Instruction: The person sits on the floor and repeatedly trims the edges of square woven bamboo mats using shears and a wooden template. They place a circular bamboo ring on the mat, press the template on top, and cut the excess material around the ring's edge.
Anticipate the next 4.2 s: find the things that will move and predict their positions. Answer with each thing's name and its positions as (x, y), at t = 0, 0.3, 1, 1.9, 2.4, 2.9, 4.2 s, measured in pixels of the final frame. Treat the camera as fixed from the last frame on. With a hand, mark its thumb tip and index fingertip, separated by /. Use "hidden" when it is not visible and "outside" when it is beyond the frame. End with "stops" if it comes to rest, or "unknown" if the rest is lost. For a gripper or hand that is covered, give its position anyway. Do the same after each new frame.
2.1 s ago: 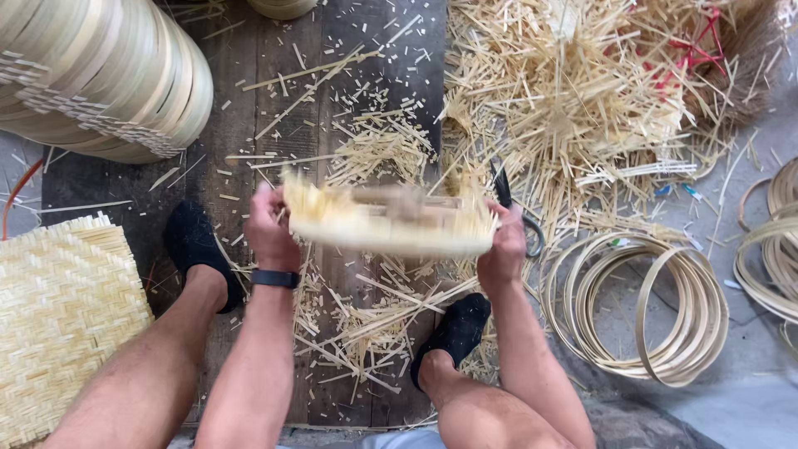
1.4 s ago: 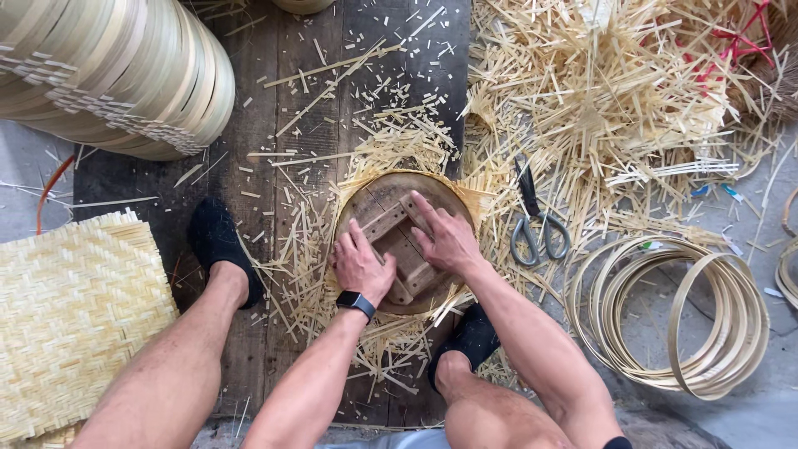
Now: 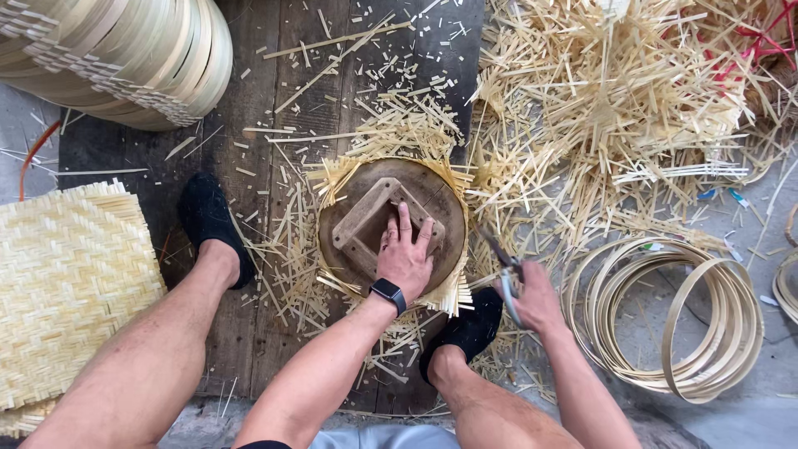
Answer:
round wooden template with square handle: (391, 228) (391, 229) (392, 229) (390, 239) (390, 240) (390, 235) (384, 243)
large metal shears: (507, 267) (483, 246) (485, 217) (482, 217) (502, 228) (487, 238) (481, 222)
left hand: (431, 260)/(428, 218) (428, 260)/(428, 217) (411, 267)/(430, 229) (382, 283)/(424, 265) (382, 284)/(422, 266) (390, 285)/(426, 263) (430, 230)/(369, 194)
right hand: (495, 282)/(518, 277) (483, 265)/(504, 268) (479, 228)/(505, 217) (487, 236)/(513, 223) (504, 246)/(504, 245) (493, 248)/(505, 259) (489, 229)/(498, 228)

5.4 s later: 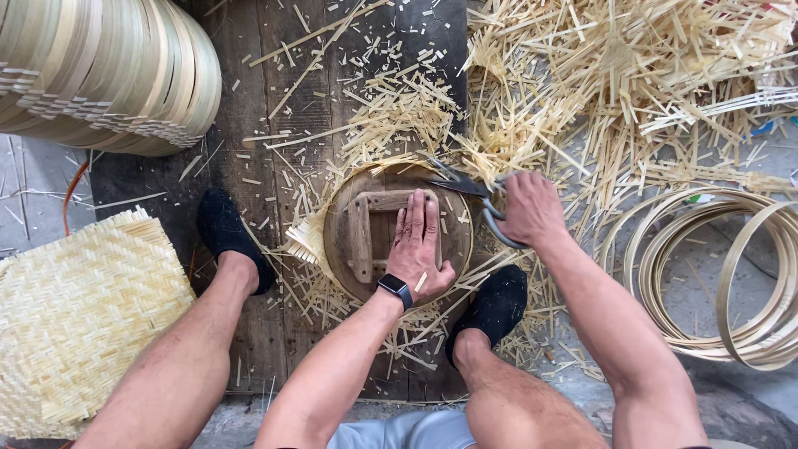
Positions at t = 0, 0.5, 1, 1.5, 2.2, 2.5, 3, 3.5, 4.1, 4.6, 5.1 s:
round woven bamboo tray: (397, 233) (397, 230) (402, 229) (403, 227) (401, 226) (406, 225) (412, 231) stops
large metal shears: (481, 193) (487, 191) (497, 192) (488, 189) (487, 197) (493, 194) (493, 196) (505, 204) (503, 189) (498, 190) (551, 147)
left hand: (445, 264)/(428, 198) (446, 250)/(416, 206) (438, 268)/(435, 220) (418, 280)/(441, 235) (445, 260)/(418, 212) (439, 273)/(430, 223) (430, 288)/(436, 232) (431, 288)/(437, 232) (407, 284)/(433, 244) (400, 280)/(428, 254) (398, 284)/(429, 257)
right hand: (487, 210)/(517, 186) (495, 209)/(522, 194) (505, 204)/(531, 189) (488, 205)/(525, 185) (500, 194)/(513, 183) (494, 201)/(525, 188) (499, 217)/(531, 201) (521, 214)/(538, 212) (503, 205)/(531, 187) (513, 204)/(526, 177) (546, 160)/(558, 176)

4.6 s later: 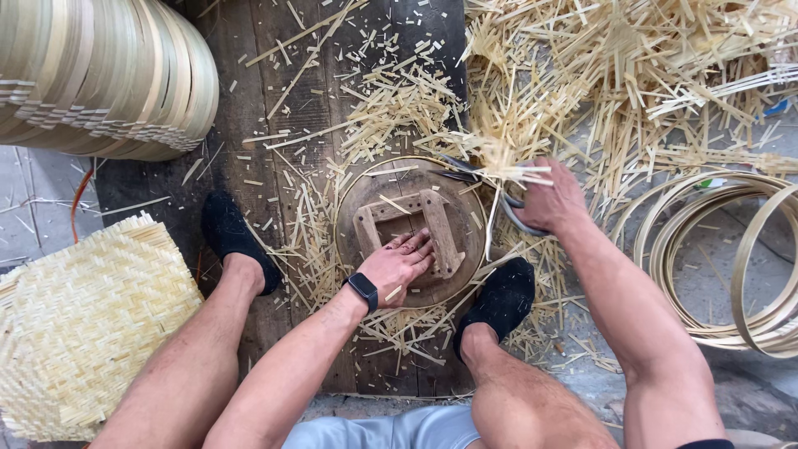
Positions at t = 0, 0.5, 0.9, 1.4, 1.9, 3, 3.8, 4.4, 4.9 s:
round wooden template with square handle: (411, 232) (411, 234) (410, 232) (416, 230) (419, 234) (404, 237) (415, 220) (402, 284) outside
round woven bamboo tray: (411, 232) (411, 234) (410, 232) (416, 230) (417, 235) (407, 236) (417, 213) (407, 179) (400, 172)
large metal shears: (499, 187) (551, 141) (557, 232) (578, 150) (550, 185) stops
left hand: (402, 281)/(430, 254) (401, 284)/(431, 256) (401, 287)/(431, 253) (415, 193)/(421, 188) (423, 169)/(420, 160) (346, 214)/(338, 214) (411, 284)/(406, 286) (379, 256)/(361, 232) (333, 204)/(340, 168)
right hand: (515, 200)/(527, 173) (547, 155)/(560, 171) (553, 253)/(572, 249) (562, 178)/(578, 183) (479, 226)/(483, 228) (475, 246)/(481, 238) (486, 237)/(487, 241) (454, 184)/(426, 179) (604, 278)/(563, 210)

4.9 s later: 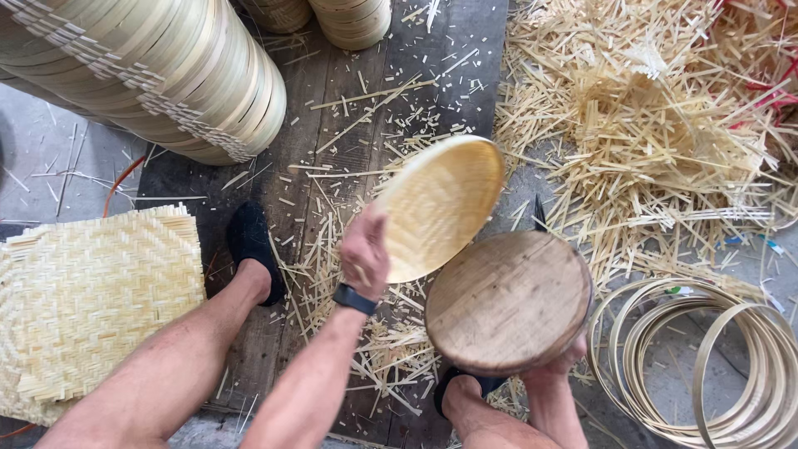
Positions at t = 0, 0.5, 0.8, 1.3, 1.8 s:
round wooden template with square handle: (509, 302) (491, 279) (407, 294) stops
round woven bamboo tray: (436, 208) (399, 230) (421, 237) (437, 214) outside
left hand: (381, 220)/(385, 199) (338, 169)/(335, 190) (419, 217)/(403, 202) (448, 302)/(460, 278) (232, 67)/(251, 67)
right hand: (584, 329)/(554, 274) (512, 290)/(474, 280) (501, 312)/(496, 316) (500, 310)/(498, 314) (504, 301)/(502, 304)

